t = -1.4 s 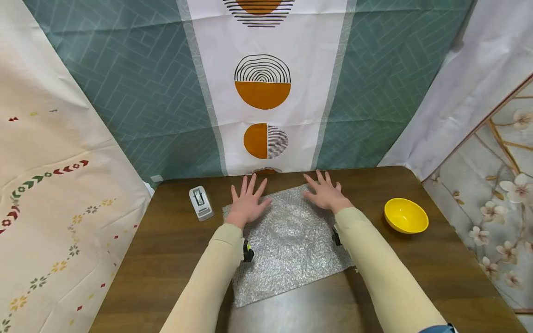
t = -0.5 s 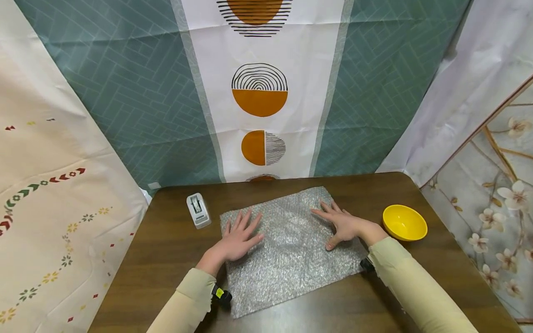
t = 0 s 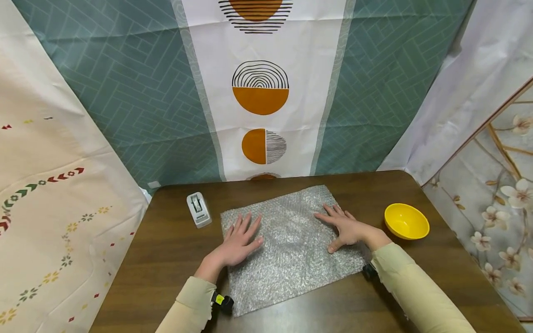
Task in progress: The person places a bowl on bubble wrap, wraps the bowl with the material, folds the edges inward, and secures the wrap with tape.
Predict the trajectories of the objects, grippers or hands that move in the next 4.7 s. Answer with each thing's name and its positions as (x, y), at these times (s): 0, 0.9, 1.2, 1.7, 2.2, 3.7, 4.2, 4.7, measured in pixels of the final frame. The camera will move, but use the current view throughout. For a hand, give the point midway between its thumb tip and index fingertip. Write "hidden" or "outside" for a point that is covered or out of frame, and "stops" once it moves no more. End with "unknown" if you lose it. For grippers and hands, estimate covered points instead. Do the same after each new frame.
right hand: (319, 232) (317, 234) (318, 235) (317, 236) (318, 236) (337, 236) (339, 231) (342, 228)

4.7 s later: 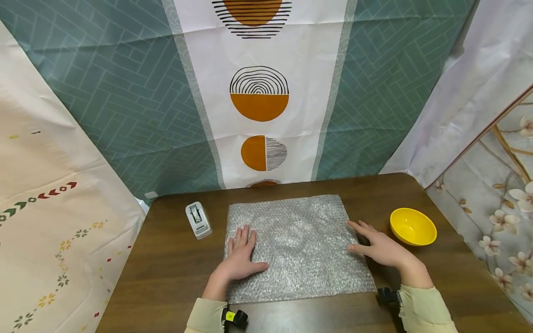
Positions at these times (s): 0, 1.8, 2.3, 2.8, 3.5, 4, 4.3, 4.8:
yellow bowl: (413, 228) (413, 228) (413, 227) (407, 225) (389, 217) (357, 212) (347, 214) (333, 209)
right hand: (346, 235) (438, 217) (429, 227) (424, 231) (401, 220) (367, 215) (358, 214) (343, 206)

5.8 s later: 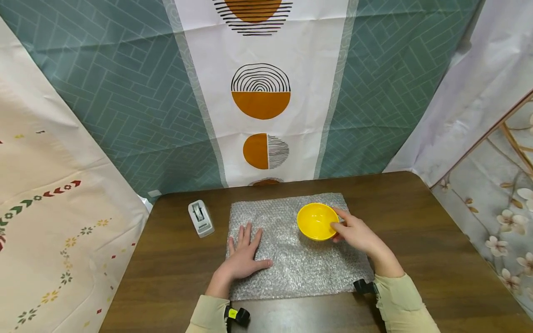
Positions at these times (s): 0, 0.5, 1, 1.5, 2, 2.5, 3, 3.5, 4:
yellow bowl: (318, 222) (303, 230) (296, 232) stops
right hand: (328, 218) (314, 224) (307, 228) (308, 229) (306, 227) (312, 229) (352, 235) (362, 241) (354, 242)

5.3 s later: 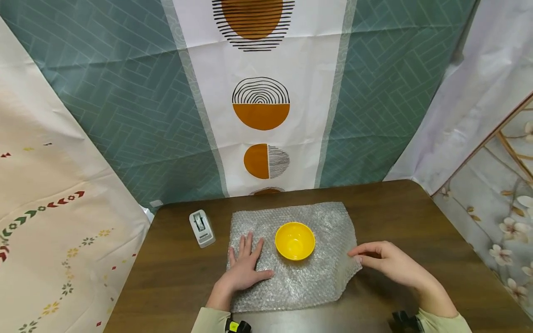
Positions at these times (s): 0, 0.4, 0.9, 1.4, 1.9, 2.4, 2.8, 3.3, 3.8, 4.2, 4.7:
clear bubble wrap sheet: (295, 255) (294, 256) (291, 256) (287, 256) (285, 257) stops
right hand: (351, 258) (348, 256) (339, 251) (316, 240) (303, 239) (299, 238) (296, 239) (295, 245) (295, 248) (296, 249) (296, 253)

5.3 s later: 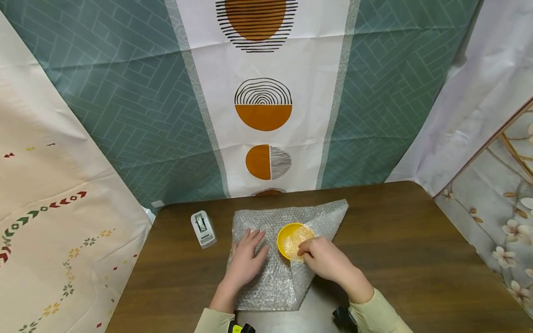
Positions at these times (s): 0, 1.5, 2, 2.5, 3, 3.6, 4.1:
left hand: (264, 240) (290, 254) (293, 250) (299, 257) stops
right hand: (299, 255) (304, 250) (317, 227) (340, 205) (338, 205) (337, 208) (342, 207)

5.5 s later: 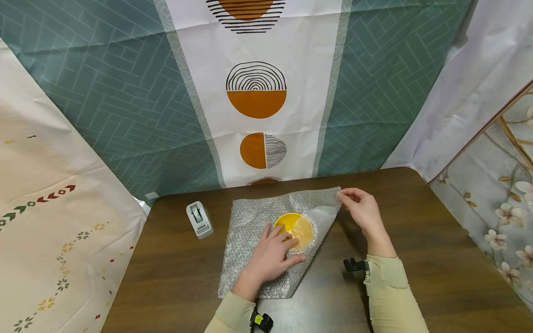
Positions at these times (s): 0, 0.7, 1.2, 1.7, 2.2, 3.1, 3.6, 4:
left hand: (300, 249) (300, 249) (299, 249) (299, 250) (296, 248) (279, 237) (276, 245) (275, 246)
right hand: (337, 194) (333, 198) (320, 206) (311, 215) (304, 222) (290, 231) (286, 236) (284, 240)

